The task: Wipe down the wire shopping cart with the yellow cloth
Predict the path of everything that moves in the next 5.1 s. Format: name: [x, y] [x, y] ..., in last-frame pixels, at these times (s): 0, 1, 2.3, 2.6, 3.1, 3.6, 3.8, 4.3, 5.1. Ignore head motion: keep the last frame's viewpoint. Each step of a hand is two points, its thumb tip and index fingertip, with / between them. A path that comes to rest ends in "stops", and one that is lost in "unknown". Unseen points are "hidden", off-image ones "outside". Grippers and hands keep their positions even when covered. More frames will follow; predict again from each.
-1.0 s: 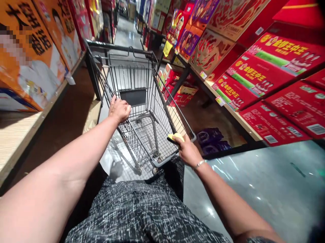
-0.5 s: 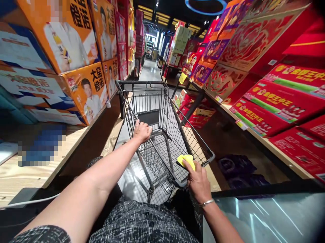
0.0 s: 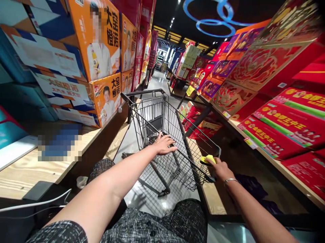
black wire shopping cart: [170, 138] [179, 137] [198, 146] stops
yellow cloth: [208, 160] [186, 135] [156, 128] [165, 125] [163, 134] [163, 144] [163, 147] [161, 147] [138, 128]
left hand: [177, 148]/[176, 143] [147, 130]/[151, 119] [152, 131]/[153, 127] [157, 132]/[156, 130] [169, 145]/[166, 136] [173, 145]/[172, 143] [171, 149]/[167, 142] [167, 157]/[165, 147] [127, 111]/[141, 115]
right hand: [215, 168]/[205, 161] [188, 142]/[189, 132] [159, 135]/[160, 122] [171, 119]/[170, 117] [170, 129]/[168, 119] [167, 153]/[166, 135] [170, 161]/[167, 142] [164, 155]/[162, 141] [147, 134]/[137, 126]

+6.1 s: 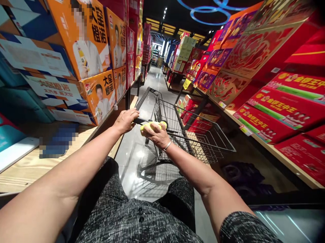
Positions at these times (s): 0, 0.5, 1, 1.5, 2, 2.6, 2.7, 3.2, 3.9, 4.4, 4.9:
black wire shopping cart: [184, 128] [183, 127] [179, 125] [179, 124] [175, 122] [176, 123] [176, 123] [175, 123] [168, 122] [162, 118] [157, 116]
yellow cloth: [152, 126] [158, 126] [197, 138] [157, 126] [166, 151] [176, 160] [169, 153] [193, 135] [183, 132] [163, 149] [171, 128]
left hand: [134, 123]/[140, 118] [148, 128]/[156, 119] [149, 126]/[154, 120] [151, 124]/[153, 125] [150, 127]/[153, 125] [159, 134]/[164, 127] [160, 134]/[165, 127] [158, 131]/[162, 127] [154, 127]/[153, 121] [155, 123]/[154, 122] [154, 116]/[152, 118]
right hand: [148, 136]/[141, 135] [158, 132]/[151, 129] [198, 143]/[193, 136] [160, 133]/[155, 128] [161, 151]/[159, 148] [172, 158]/[169, 159] [172, 155]/[167, 154] [197, 142]/[192, 133] [186, 140]/[182, 131] [161, 153]/[158, 153] [170, 133]/[167, 130]

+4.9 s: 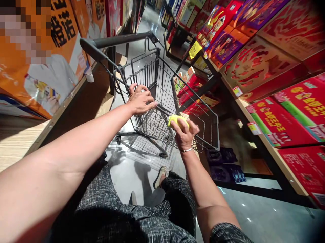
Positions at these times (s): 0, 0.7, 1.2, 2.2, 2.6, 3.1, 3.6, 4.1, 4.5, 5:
black wire shopping cart: [165, 107] [169, 106] [169, 105] [172, 108] [171, 107] [171, 108] [172, 108] [171, 104] [171, 103] [173, 104]
yellow cloth: [177, 122] [176, 116] [207, 141] [195, 139] [195, 134] [182, 128] [174, 151] [195, 139] [181, 125] [199, 146]
left hand: [157, 103]/[153, 106] [160, 102]/[156, 100] [165, 119]/[171, 115] [158, 119]/[166, 116] [158, 120]/[165, 116] [167, 129]/[176, 119] [164, 125]/[173, 121] [162, 117]/[168, 114] [168, 126]/[175, 118] [180, 139]/[190, 133]
right hand: [175, 128]/[171, 124] [181, 122]/[177, 113] [211, 149]/[208, 139] [194, 146]/[199, 134] [191, 140]/[197, 135] [187, 137]/[187, 125] [172, 155]/[168, 153] [200, 148]/[195, 140] [186, 135]/[180, 125] [200, 154]/[199, 144]

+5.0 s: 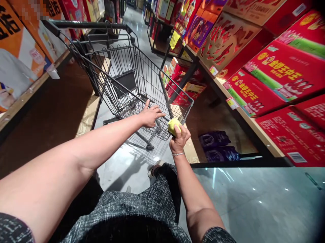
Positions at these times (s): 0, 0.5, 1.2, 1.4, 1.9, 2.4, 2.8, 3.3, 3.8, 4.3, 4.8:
black wire shopping cart: [140, 88] [140, 88] [137, 95] [135, 97] [131, 104] [138, 108] [137, 106] [135, 107] [134, 106] [134, 107] [127, 107]
yellow cloth: [174, 126] [157, 138] [184, 115] [182, 119] [164, 137] [122, 152] [122, 151] [122, 155] [107, 140] [159, 137] [114, 143]
left hand: [154, 122]/[164, 115] [152, 121]/[163, 117] [146, 129]/[157, 126] [143, 132]/[152, 131] [131, 127]/[132, 127] [121, 127]/[124, 121] [118, 129]/[119, 115] [103, 124]/[109, 117] [98, 124]/[104, 115] [97, 124]/[101, 113] [107, 123]/[117, 122]
right hand: [176, 134]/[173, 123] [159, 143]/[154, 139] [189, 122]/[184, 114] [188, 123]/[182, 117] [169, 147]/[164, 133] [128, 158]/[119, 156] [128, 155]/[121, 154] [123, 160]/[118, 159] [117, 144]/[107, 138] [167, 148]/[162, 133] [114, 152]/[107, 151]

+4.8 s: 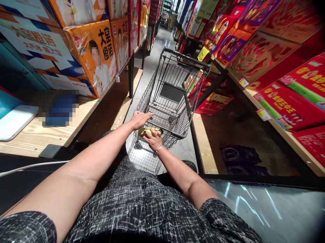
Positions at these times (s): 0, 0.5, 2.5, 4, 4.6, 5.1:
yellow cloth: [147, 132] [154, 142] [170, 117] [185, 105] [160, 128] [154, 144]
left hand: [151, 114]/[155, 115] [149, 112]/[151, 117] [168, 125]/[169, 128] [167, 131]/[165, 133] [157, 122]/[154, 128] [157, 123]/[151, 126]
right hand: [146, 139]/[141, 137] [156, 147]/[152, 144] [175, 128]/[172, 113] [189, 110]/[186, 102] [163, 137]/[162, 125] [158, 146]/[154, 143]

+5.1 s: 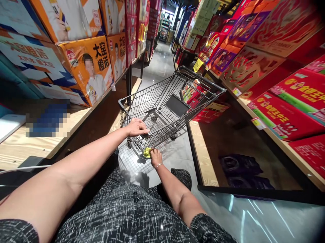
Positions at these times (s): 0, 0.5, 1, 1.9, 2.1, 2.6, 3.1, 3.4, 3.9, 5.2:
black wire shopping cart: [162, 111] [165, 112] [163, 109] [172, 113] [173, 114] [179, 125] [182, 125] [183, 127] [180, 125] [179, 120]
yellow cloth: [148, 153] [165, 132] [164, 123] [171, 117] [150, 118] [146, 139] [167, 130] [159, 149] [196, 137] [165, 121]
left hand: [150, 132]/[143, 135] [154, 137]/[158, 127] [153, 138]/[156, 133] [141, 122]/[142, 124] [140, 119]/[140, 125] [139, 116]/[141, 122] [141, 118]/[139, 121] [141, 117]/[140, 121] [142, 113]/[142, 113] [150, 125]/[153, 118]
right hand: [153, 155]/[148, 152] [165, 142]/[168, 131] [169, 134]/[167, 120] [168, 119]/[166, 118] [157, 120]/[148, 116] [147, 145]/[141, 143] [170, 139]/[163, 132] [160, 153]/[155, 150] [198, 146]/[193, 137] [171, 131]/[165, 122]

